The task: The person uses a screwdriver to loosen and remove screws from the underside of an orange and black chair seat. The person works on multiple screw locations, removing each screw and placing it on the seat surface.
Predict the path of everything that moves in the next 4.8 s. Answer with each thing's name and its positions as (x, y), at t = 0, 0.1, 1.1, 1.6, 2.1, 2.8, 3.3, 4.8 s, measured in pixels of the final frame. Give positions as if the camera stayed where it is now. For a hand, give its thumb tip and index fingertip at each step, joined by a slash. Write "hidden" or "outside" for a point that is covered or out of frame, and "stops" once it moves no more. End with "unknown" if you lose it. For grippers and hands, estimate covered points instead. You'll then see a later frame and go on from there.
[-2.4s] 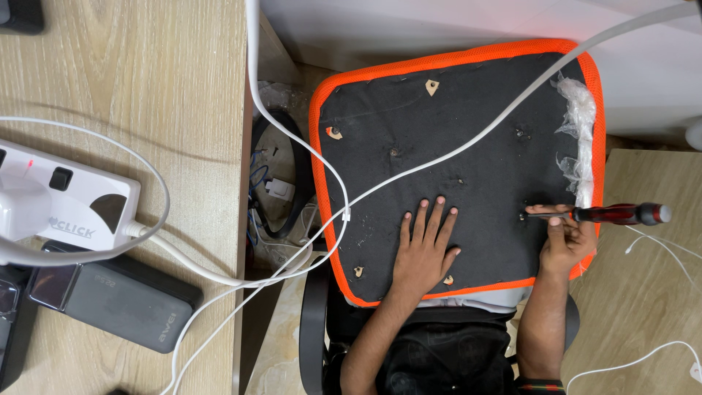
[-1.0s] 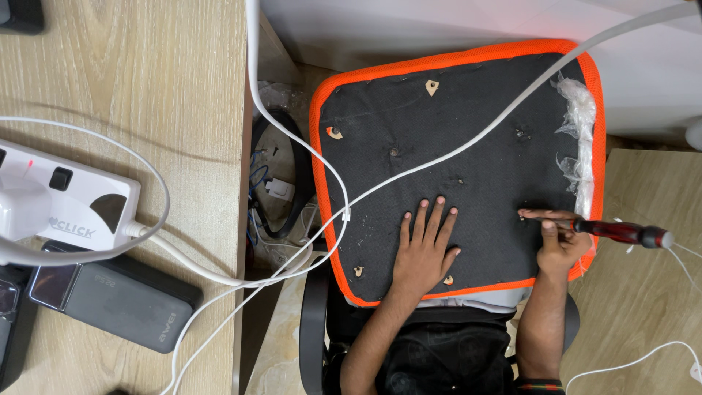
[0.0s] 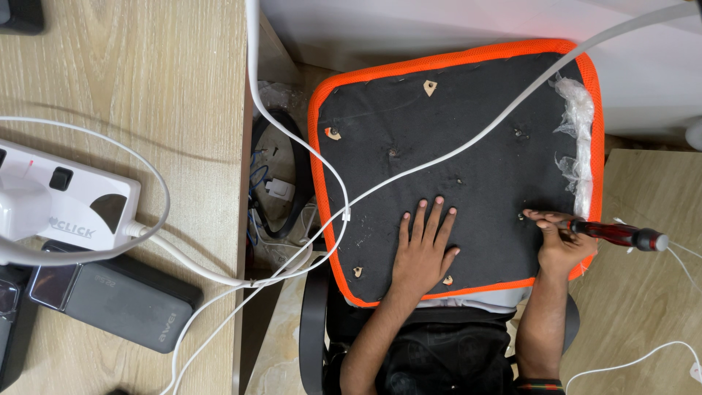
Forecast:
red and black screwdriver: (609, 233) (609, 232) (607, 235) (614, 238) (595, 243) (612, 238) (595, 244) (578, 242)
right hand: (543, 213)/(547, 217) (542, 213)/(547, 216) (575, 235)/(576, 216) (572, 232)/(588, 222) (567, 240)/(565, 222) (577, 237)/(579, 220) (568, 239)/(560, 224) (553, 232)/(637, 257)

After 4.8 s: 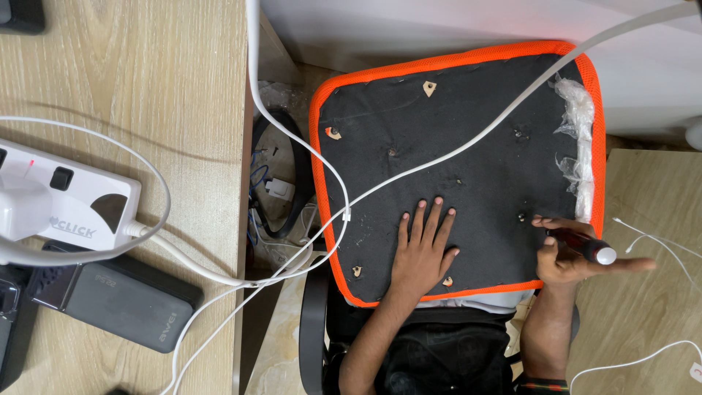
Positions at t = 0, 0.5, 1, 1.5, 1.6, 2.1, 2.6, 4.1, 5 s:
red and black screwdriver: (577, 241) (566, 247) (590, 245) (600, 247) (598, 245) (600, 242) (587, 250) (600, 260) (473, 254)
left hand: (459, 250)/(451, 212) (459, 250)/(450, 213) (459, 250)/(450, 213) (459, 250)/(450, 213) (459, 250)/(450, 213) (459, 250)/(450, 213) (459, 250)/(450, 214) (458, 250)/(450, 214) (388, 229)/(391, 216)
right hand: (552, 232)/(636, 257) (559, 251)/(604, 255) (579, 249)/(634, 250) (597, 247)/(670, 260) (599, 248)/(653, 252) (608, 259)/(634, 246) (582, 265)/(634, 253) (596, 274)/(618, 253) (485, 233)/(484, 233)

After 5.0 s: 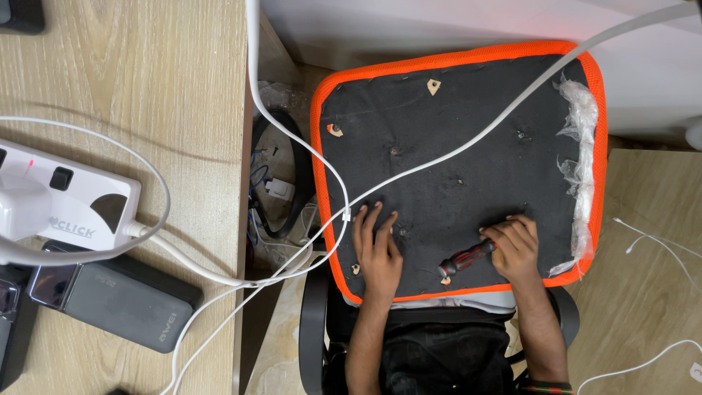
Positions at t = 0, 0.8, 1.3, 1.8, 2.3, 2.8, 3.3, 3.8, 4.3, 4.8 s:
red and black screwdriver: (474, 253) (509, 251) (522, 248) (515, 255) (504, 251) (464, 276) (468, 272) (461, 260) (507, 265) (478, 293)
orange and black chair seat: (460, 173) (486, 177) (504, 179) (500, 183) (494, 183) (494, 182) (488, 180) (496, 181) (513, 183) (510, 183)
left hand: (389, 229)/(391, 216) (429, 238)/(428, 232) (440, 232)/(437, 229) (432, 240)/(432, 241) (434, 246)/(430, 244) (431, 243)/(429, 243) (431, 241)/(427, 234) (437, 243)/(439, 226) (456, 241)/(458, 230) (449, 243)/(453, 234)
right hand: (486, 233)/(485, 233) (472, 246)/(459, 238) (480, 247)/(462, 238) (468, 249)/(457, 246) (451, 246)/(456, 246) (435, 254)/(441, 250) (429, 250)/(437, 247) (434, 253)/(444, 238) (499, 285)/(509, 247) (448, 311)/(463, 298)

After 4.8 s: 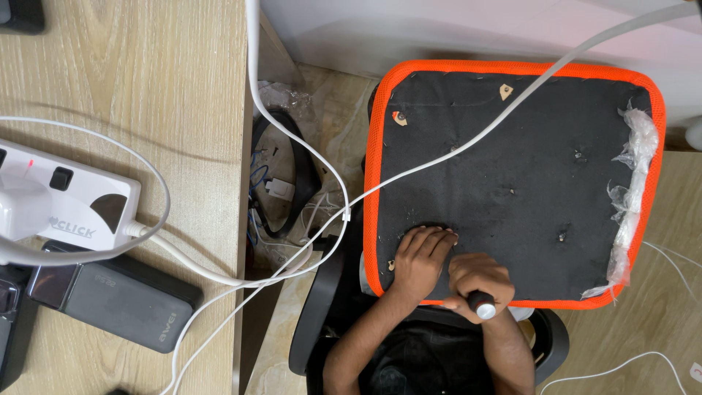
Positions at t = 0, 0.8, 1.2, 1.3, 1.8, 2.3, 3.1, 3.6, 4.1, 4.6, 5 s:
red and black screwdriver: (476, 294) (494, 270) (490, 278) (485, 284) (477, 278) (484, 273) (465, 259) (471, 263) (477, 258) (477, 268) (468, 275)
orange and black chair seat: (511, 183) (510, 184) (509, 184) (509, 184) (510, 184) (509, 184) (508, 183) (509, 184) (495, 180) stops
left hand: (448, 243)/(452, 234) (448, 241)/(452, 230) (449, 243)/(451, 231) (448, 243)/(450, 231) (449, 243)/(450, 231) (447, 240)/(449, 231) (445, 241)/(444, 235) (447, 240)/(447, 233) (430, 237)/(432, 237) (435, 237)/(436, 237) (438, 237)/(438, 238)
right hand: (445, 311)/(461, 299) (482, 287)/(481, 263) (461, 275)/(470, 278) (458, 283)/(470, 286) (466, 296)/(483, 269) (488, 290)/(484, 263) (439, 252)/(452, 236) (441, 249)/(455, 243) (441, 248)/(445, 244) (447, 268)/(462, 240) (447, 275)/(450, 253)

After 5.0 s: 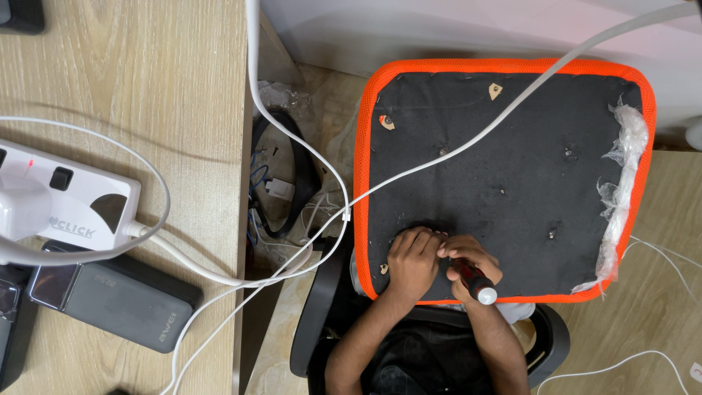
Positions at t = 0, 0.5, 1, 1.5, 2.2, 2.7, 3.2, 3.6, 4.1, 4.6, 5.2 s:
red and black screwdriver: (469, 275) (500, 245) (476, 267) (463, 271) (476, 269) (476, 264) (473, 259) (481, 261) (487, 260) (469, 268) (480, 271)
left hand: (439, 237)/(439, 238) (441, 236)/(437, 237) (440, 236)/(435, 238) (437, 240)/(434, 236) (438, 240)/(434, 238) (437, 237)/(433, 239) (424, 241)/(425, 224) (420, 236)/(410, 203) (421, 237)/(410, 203) (422, 237)/(411, 204) (435, 250)/(427, 211)
right hand: (448, 275)/(451, 254) (485, 249)/(472, 225) (463, 265)/(458, 247) (460, 260)/(442, 249) (461, 259)/(451, 245) (452, 263)/(442, 244) (440, 243)/(450, 240) (439, 246)/(446, 243) (441, 248)/(449, 243) (436, 254)/(444, 247) (446, 249)/(442, 250)

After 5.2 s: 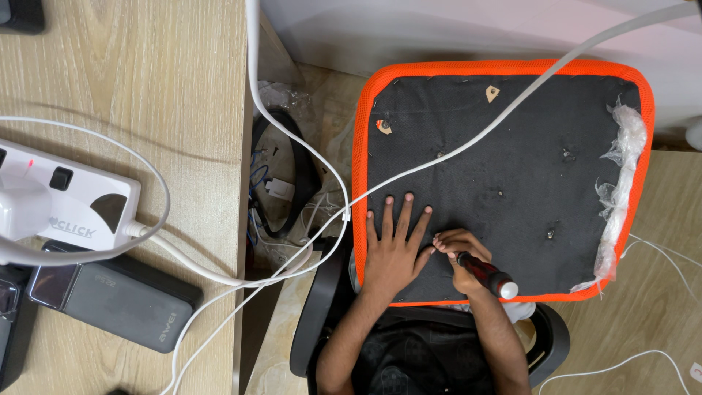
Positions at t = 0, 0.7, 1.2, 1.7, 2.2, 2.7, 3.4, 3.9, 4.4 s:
red and black screwdriver: (480, 271) (495, 258) (472, 270) (485, 273) (490, 268) (483, 266) (464, 279) (457, 268) (490, 254)
orange and black chair seat: (500, 183) (500, 183) (500, 183) (499, 183) (492, 183) (470, 180) (466, 176) stops
left hand: (435, 250)/(427, 210) (435, 249)/(427, 211) (435, 249)/(427, 211) (435, 250)/(426, 211) (430, 251)/(420, 214) (414, 253)/(407, 230) (418, 250)/(404, 236) stops
right hand: (446, 249)/(442, 250) (450, 249)/(448, 243) (442, 247)/(447, 246) (445, 250)/(446, 248) (439, 257)/(440, 249) (432, 253)/(426, 247) (421, 258)/(430, 249) (416, 259)/(420, 248) (440, 251)/(444, 248)

